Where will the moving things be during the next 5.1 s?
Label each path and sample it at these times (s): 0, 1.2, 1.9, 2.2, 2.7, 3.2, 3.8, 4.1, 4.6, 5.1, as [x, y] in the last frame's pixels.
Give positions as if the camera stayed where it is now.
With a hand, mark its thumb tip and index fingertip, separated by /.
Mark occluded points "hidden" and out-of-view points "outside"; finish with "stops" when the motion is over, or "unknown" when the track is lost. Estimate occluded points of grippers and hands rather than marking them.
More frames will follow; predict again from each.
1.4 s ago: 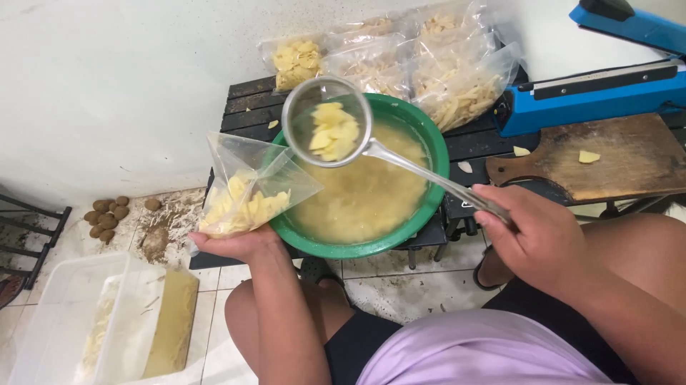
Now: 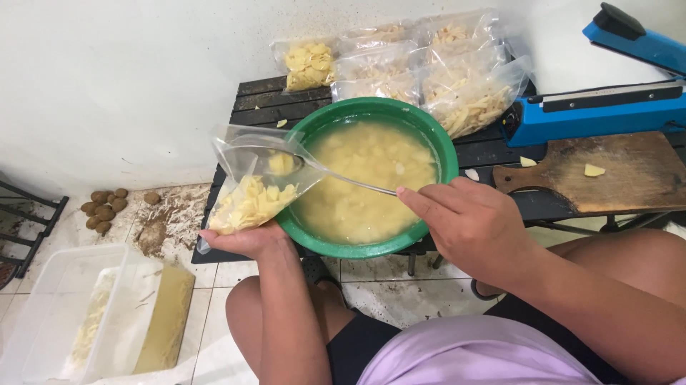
long-handled metal strainer: [307, 163] [390, 149] [387, 179] [387, 191] [389, 193] [402, 167] [420, 153] [418, 152] [410, 175] [406, 184]
left hand: [204, 232]/[219, 193] [185, 231]/[204, 191] [199, 237]/[213, 184] stops
right hand: [425, 197]/[403, 193] [459, 187]/[449, 173] [461, 187]/[446, 182] [466, 191]/[450, 192] [469, 194]/[457, 191] [479, 193]/[492, 192] [493, 176]/[491, 163] [493, 174]/[488, 160] [487, 180]/[478, 178] [487, 185]/[478, 182]

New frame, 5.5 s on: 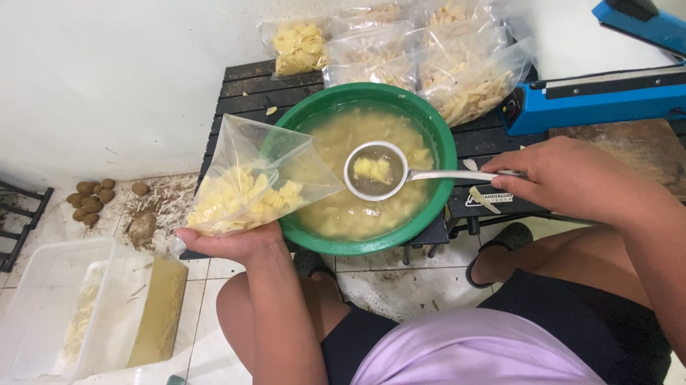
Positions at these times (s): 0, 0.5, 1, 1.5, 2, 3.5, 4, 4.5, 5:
long-handled metal strainer: [409, 175] [419, 150] [415, 145] [410, 155] [408, 154] [406, 156] [406, 156] [404, 154] [407, 147]
right hand: [497, 181]/[486, 174] [503, 185]/[496, 166] [489, 202]/[480, 179] [483, 204]/[474, 182] [482, 206]/[473, 183] [484, 208]/[472, 181] [485, 205]/[474, 180] [482, 206]/[471, 181] [486, 201]/[480, 174]

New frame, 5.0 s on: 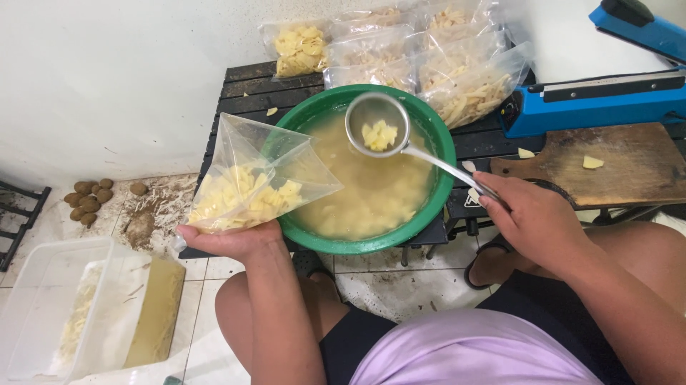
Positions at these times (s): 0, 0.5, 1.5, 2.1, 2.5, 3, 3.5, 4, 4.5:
long-handled metal strainer: [406, 148] [402, 154] [401, 156] [403, 154] [403, 148] [363, 132] [316, 160] [331, 138] [413, 149]
right hand: [484, 202]/[478, 175] [477, 208]/[468, 182] [477, 208]/[472, 184] [477, 205]/[469, 181] [484, 202]/[481, 177] [475, 207]/[460, 181] [454, 200]/[418, 194] [463, 197]/[438, 180] [500, 192]/[488, 170]

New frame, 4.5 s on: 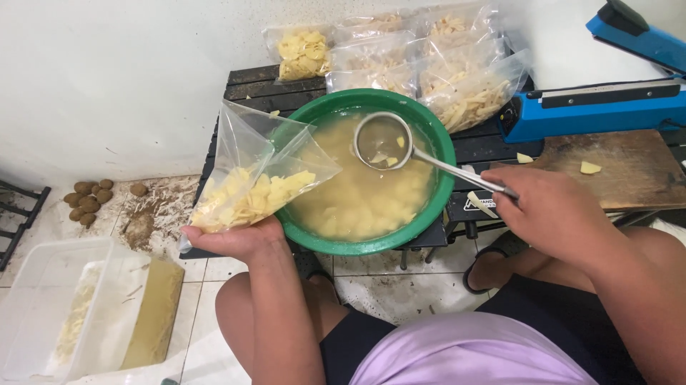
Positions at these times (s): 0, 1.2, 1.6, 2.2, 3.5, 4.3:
long-handled metal strainer: [414, 153] [410, 158] [410, 158] [407, 161] [387, 186] [403, 169]
left hand: [187, 229]/[201, 179] [182, 224]/[199, 189] [183, 228]/[199, 187] [185, 232]/[198, 185] [184, 229]/[201, 178] [179, 214]/[196, 166]

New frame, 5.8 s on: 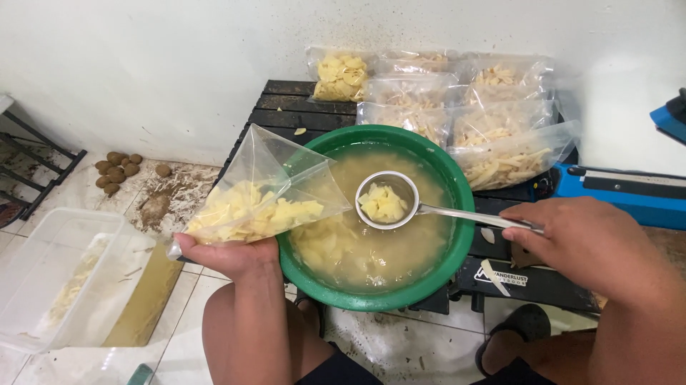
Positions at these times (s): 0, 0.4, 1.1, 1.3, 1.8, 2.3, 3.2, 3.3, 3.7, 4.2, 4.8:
long-handled metal strainer: [420, 209] [426, 206] [417, 210] [420, 211] [416, 215] [412, 213] [426, 215] [425, 224] [425, 219] [423, 226] [426, 214]
right hand: [507, 233]/[510, 216] [509, 228]/[513, 214] [504, 233]/[506, 222] [506, 235]/[505, 220] [508, 239]/[503, 223] [505, 239]/[503, 223] [518, 242]/[519, 227] [517, 244]/[517, 228] [521, 240]/[518, 227] [518, 243]/[515, 228] [522, 238]/[518, 221]

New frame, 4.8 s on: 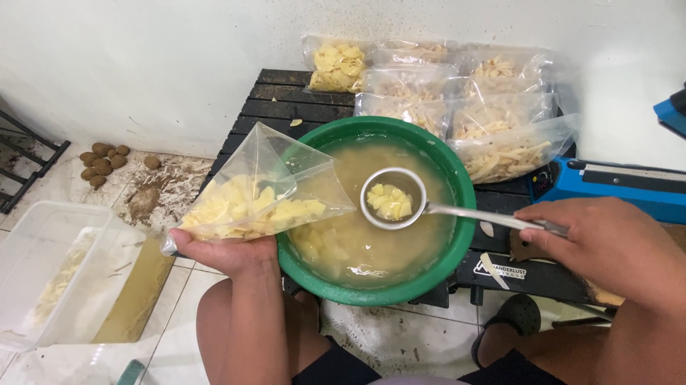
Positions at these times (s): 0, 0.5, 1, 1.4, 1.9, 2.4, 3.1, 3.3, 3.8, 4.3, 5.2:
long-handled metal strainer: [428, 207] [421, 218] [423, 219] [424, 208] [430, 204] [432, 196] [426, 198] [426, 197] [434, 196] [427, 202] [439, 190]
right hand: [525, 232]/[520, 215] [519, 237]/[515, 222] [518, 238]/[515, 221] [521, 232]/[516, 211] [529, 233]/[521, 212] [529, 232]/[521, 210] [527, 233]/[520, 209] [527, 231]/[519, 209] [532, 227]/[526, 205] [527, 230]/[521, 210] [535, 223]/[533, 206]

